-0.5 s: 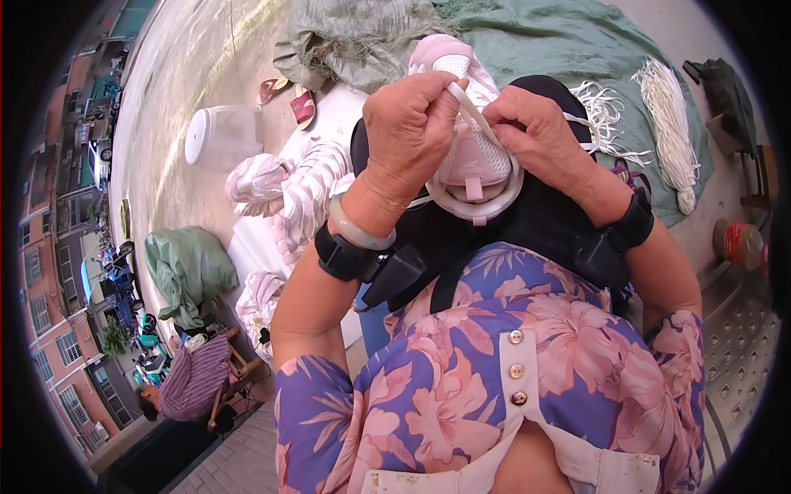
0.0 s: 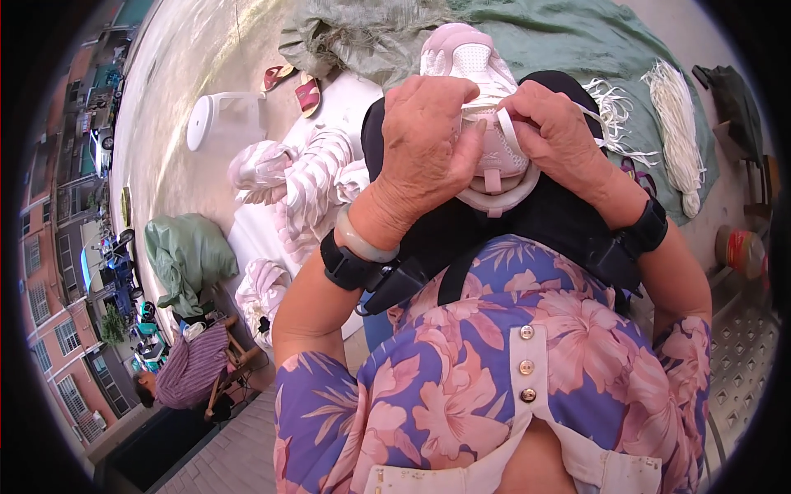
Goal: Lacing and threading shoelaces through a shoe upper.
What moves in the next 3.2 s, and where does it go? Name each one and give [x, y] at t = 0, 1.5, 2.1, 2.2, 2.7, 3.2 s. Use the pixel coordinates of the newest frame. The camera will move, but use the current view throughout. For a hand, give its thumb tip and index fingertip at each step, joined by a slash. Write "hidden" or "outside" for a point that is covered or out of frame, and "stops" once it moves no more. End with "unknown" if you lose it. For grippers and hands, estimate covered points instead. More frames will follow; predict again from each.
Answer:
left hand: [474, 125]/[486, 102] [317, 173]/[312, 155] [445, 122]/[445, 116] [435, 126]/[438, 121] [434, 150]/[450, 132] [379, 159]/[388, 145]
right hand: [511, 120]/[507, 112] [615, 165]/[600, 164] [547, 135]/[541, 111] [551, 131]/[548, 108] [569, 153]/[562, 140] [609, 152]/[605, 138]

